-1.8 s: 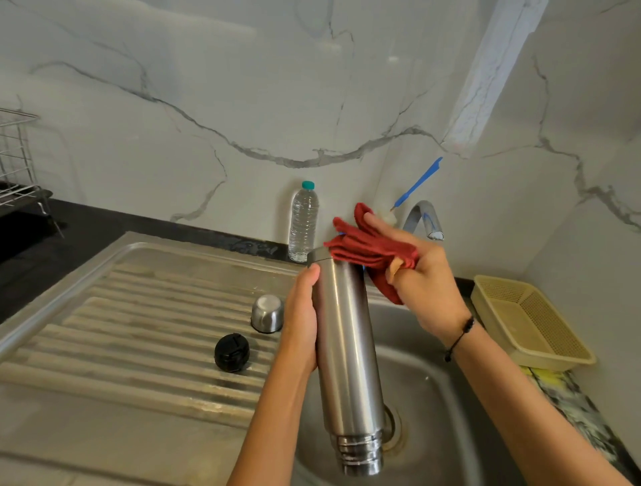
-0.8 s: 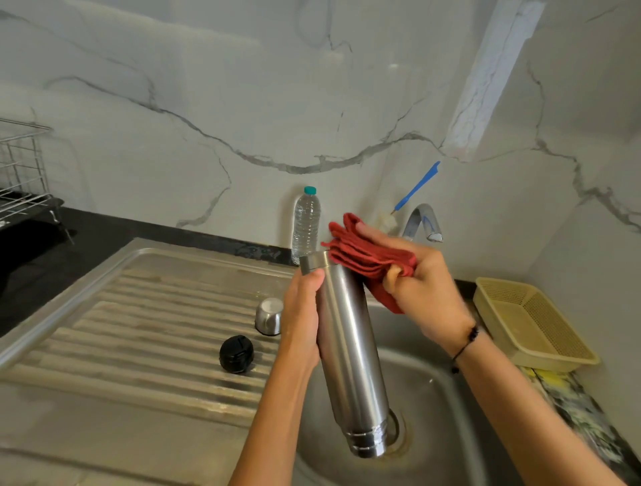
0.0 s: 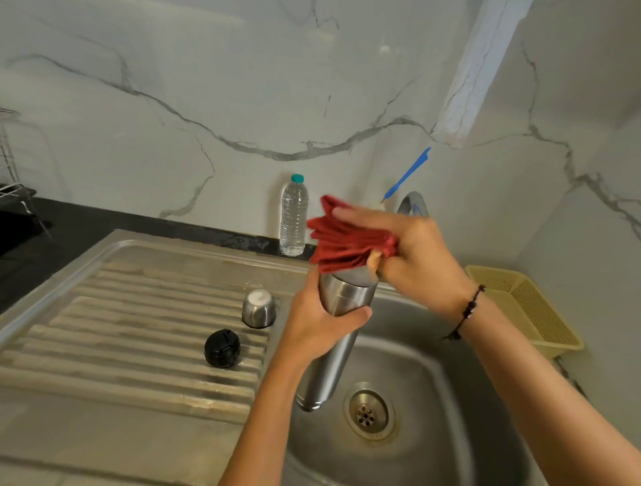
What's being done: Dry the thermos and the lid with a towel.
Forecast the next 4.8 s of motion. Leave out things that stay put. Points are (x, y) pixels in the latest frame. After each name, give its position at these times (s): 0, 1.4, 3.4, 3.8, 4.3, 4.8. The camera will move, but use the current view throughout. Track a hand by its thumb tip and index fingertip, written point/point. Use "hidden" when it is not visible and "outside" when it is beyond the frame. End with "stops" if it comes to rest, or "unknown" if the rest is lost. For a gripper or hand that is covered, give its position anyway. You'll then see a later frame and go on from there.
stainless steel thermos: (334, 339) (343, 303) (291, 254) (298, 250) (290, 256) (282, 262)
red towel: (346, 240) (370, 265) (353, 338) (326, 316) (349, 316) (320, 333)
left hand: (368, 309)/(345, 270) (381, 300)/(355, 252) (308, 275)/(315, 279) (315, 266)/(325, 281) unknown
right hand: (368, 255)/(332, 212) (394, 282)/(356, 242) (351, 357)/(341, 320) (342, 355)/(324, 295) (346, 334)/(330, 297) (333, 360)/(318, 315)

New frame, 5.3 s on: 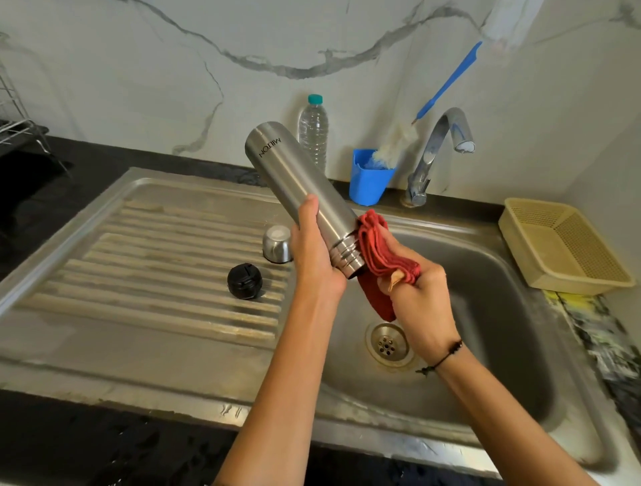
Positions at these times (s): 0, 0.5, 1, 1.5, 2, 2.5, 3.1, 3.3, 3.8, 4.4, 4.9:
stainless steel thermos: (303, 194) (305, 189) (312, 182) (303, 185) (298, 193) (295, 183) (304, 183) (309, 177) (286, 189) (279, 193) (219, 211)
red towel: (381, 261) (342, 258) (377, 244) (336, 258) (371, 240) (336, 264) (382, 251) (361, 257) (373, 244) (398, 242) (330, 268)
left hand: (322, 194)/(329, 205) (302, 195)/(352, 211) (303, 202)/(330, 202) (307, 195)/(346, 215) (315, 198)/(335, 202) (299, 198)/(357, 220) (305, 192)/(322, 195) (315, 188)/(334, 192) (306, 195)/(331, 192) (318, 205)/(295, 199) (271, 241)/(228, 222)
right hand: (386, 280)/(371, 230) (362, 286)/(342, 236) (383, 267)/(374, 211) (338, 286)/(327, 247) (375, 262)/(368, 214) (331, 286)/(328, 247) (381, 271)/(380, 217) (373, 288)/(374, 226) (377, 278)/(376, 215) (397, 268)/(401, 209) (343, 294)/(325, 239)

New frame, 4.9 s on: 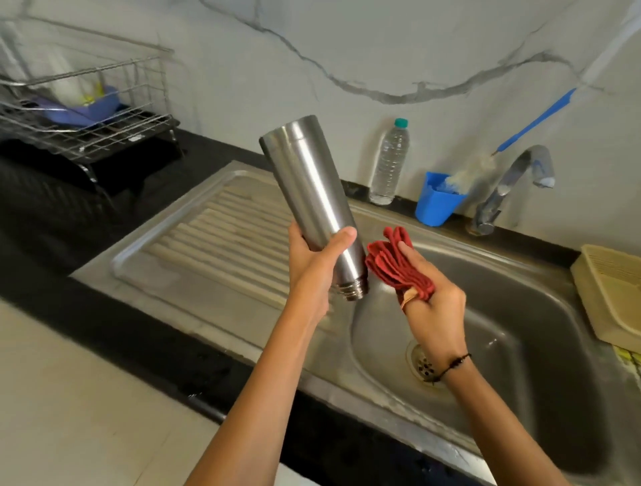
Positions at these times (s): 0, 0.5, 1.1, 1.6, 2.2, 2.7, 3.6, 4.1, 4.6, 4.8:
stainless steel thermos: (316, 200) (256, 235) (241, 243) (244, 245) (241, 250) stops
red towel: (397, 265) (324, 275) (324, 287) (319, 290) (388, 288) (439, 280) (459, 276) (468, 286) (439, 261) (458, 284)
black thermos stopper: (310, 267) (310, 267) (310, 267) (310, 267) (320, 259) (362, 253) (415, 276) (407, 260) (422, 271) (429, 276)
left hand: (353, 231)/(319, 212) (283, 271)/(234, 238) (275, 277)/(227, 250) (274, 282)/(219, 249) (342, 281)/(338, 252) (369, 238)/(367, 244) (433, 258)/(443, 273) (413, 242)/(418, 250) (420, 243)/(429, 257) (438, 245)/(440, 263)
right hand: (404, 291)/(398, 239) (341, 299)/(327, 254) (344, 309)/(327, 266) (341, 311)/(323, 270) (402, 306)/(396, 269) (458, 301)/(448, 261) (464, 307)/(463, 255) (478, 298)/(476, 260) (444, 278)/(438, 246) (465, 280)/(460, 291)

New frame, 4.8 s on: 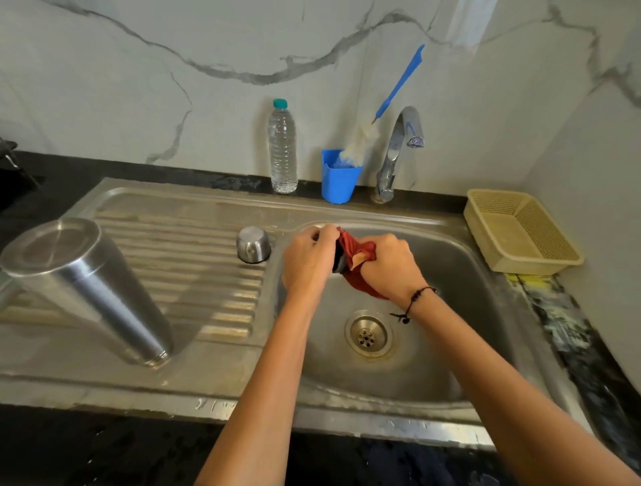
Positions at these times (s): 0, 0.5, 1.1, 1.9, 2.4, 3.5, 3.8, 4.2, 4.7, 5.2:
red towel: (359, 262) (349, 248) (369, 264) (348, 233) (372, 233) (369, 237) (331, 248) (353, 240) (362, 211) (325, 220)
black thermos stopper: (340, 257) (343, 254) (348, 251) (342, 244) (338, 240) (330, 252) (310, 253) (323, 247) (320, 232) (314, 249)
left hand: (333, 227)/(338, 245) (318, 226)/(330, 241) (337, 227)/(347, 230) (322, 218)/(335, 226) (326, 214)/(335, 218) (321, 234)/(325, 232) (313, 236)/(308, 238) (326, 226)/(322, 221) (312, 224)/(316, 228) (324, 238)/(329, 217)
right hand: (365, 256)/(362, 268) (355, 264)/(340, 228) (381, 277)/(375, 260) (352, 235)/(344, 241) (375, 237)/(367, 216) (374, 233)/(358, 230) (330, 258)/(328, 241) (350, 234)/(339, 224) (362, 220)/(361, 186) (339, 241)/(319, 200)

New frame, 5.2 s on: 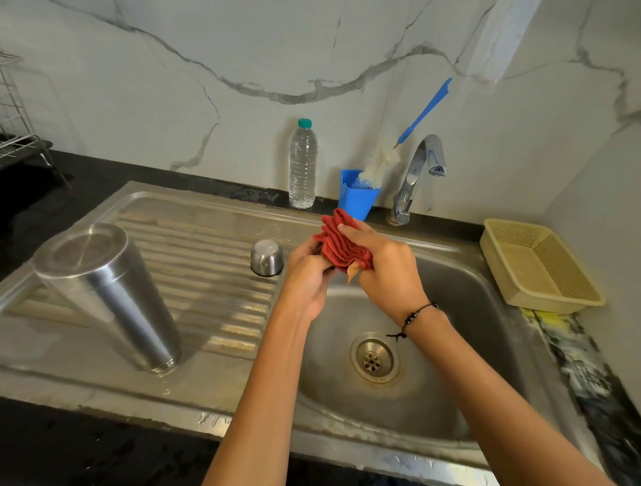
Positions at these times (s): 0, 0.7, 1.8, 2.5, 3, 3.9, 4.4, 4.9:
red towel: (343, 241) (348, 235) (350, 234) (379, 234) (378, 248) (366, 244) (339, 243) (367, 240)
black thermos stopper: (329, 269) (338, 263) (334, 265) (345, 251) (353, 258) (337, 255) (328, 269) (341, 258)
left hand: (340, 258)/(346, 238) (347, 252)/(356, 232) (345, 248)/(355, 238) (343, 244)/(351, 241) (343, 250)/(359, 239) (327, 239)/(350, 236) (325, 239)/(345, 235) (334, 231)/(342, 229)
right hand: (355, 263)/(338, 221) (368, 261)/(344, 216) (360, 261)/(351, 211) (382, 245)/(378, 207) (377, 254)/(364, 222) (367, 257)/(358, 215) (357, 267)/(334, 218) (379, 253)/(355, 212)

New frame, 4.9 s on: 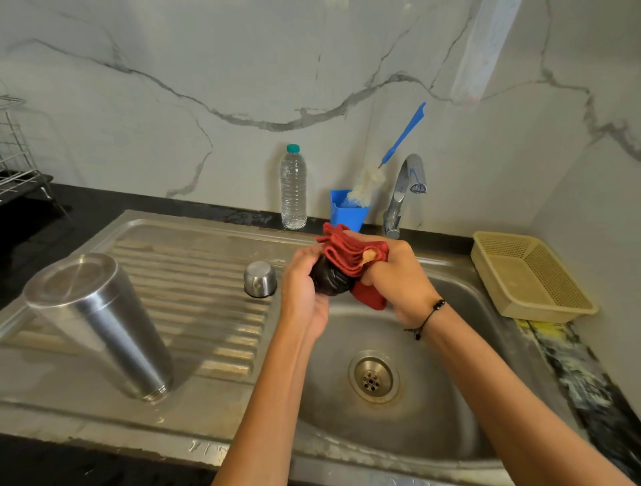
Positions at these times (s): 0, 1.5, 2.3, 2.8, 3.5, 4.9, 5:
red towel: (353, 258) (362, 278) (282, 313) (282, 319) (341, 305) (350, 254) (359, 261)
black thermos stopper: (332, 277) (329, 258) (224, 325) (227, 334) stops
steel thermos cup lid: (260, 280) (260, 280) (260, 280) (260, 280) hidden (326, 260) (332, 262)
left hand: (321, 250)/(328, 248) (319, 242)/(339, 243) (241, 333)/(218, 309) (238, 330)/(209, 308) (276, 275)/(261, 264) (316, 238)/(335, 241) (324, 241)/(337, 244)
right hand: (364, 270)/(340, 231) (362, 282)/(349, 262) (293, 313)/(280, 282) (291, 318)/(281, 288) (352, 316)/(342, 282) (353, 265)/(341, 225) (359, 262)/(341, 240)

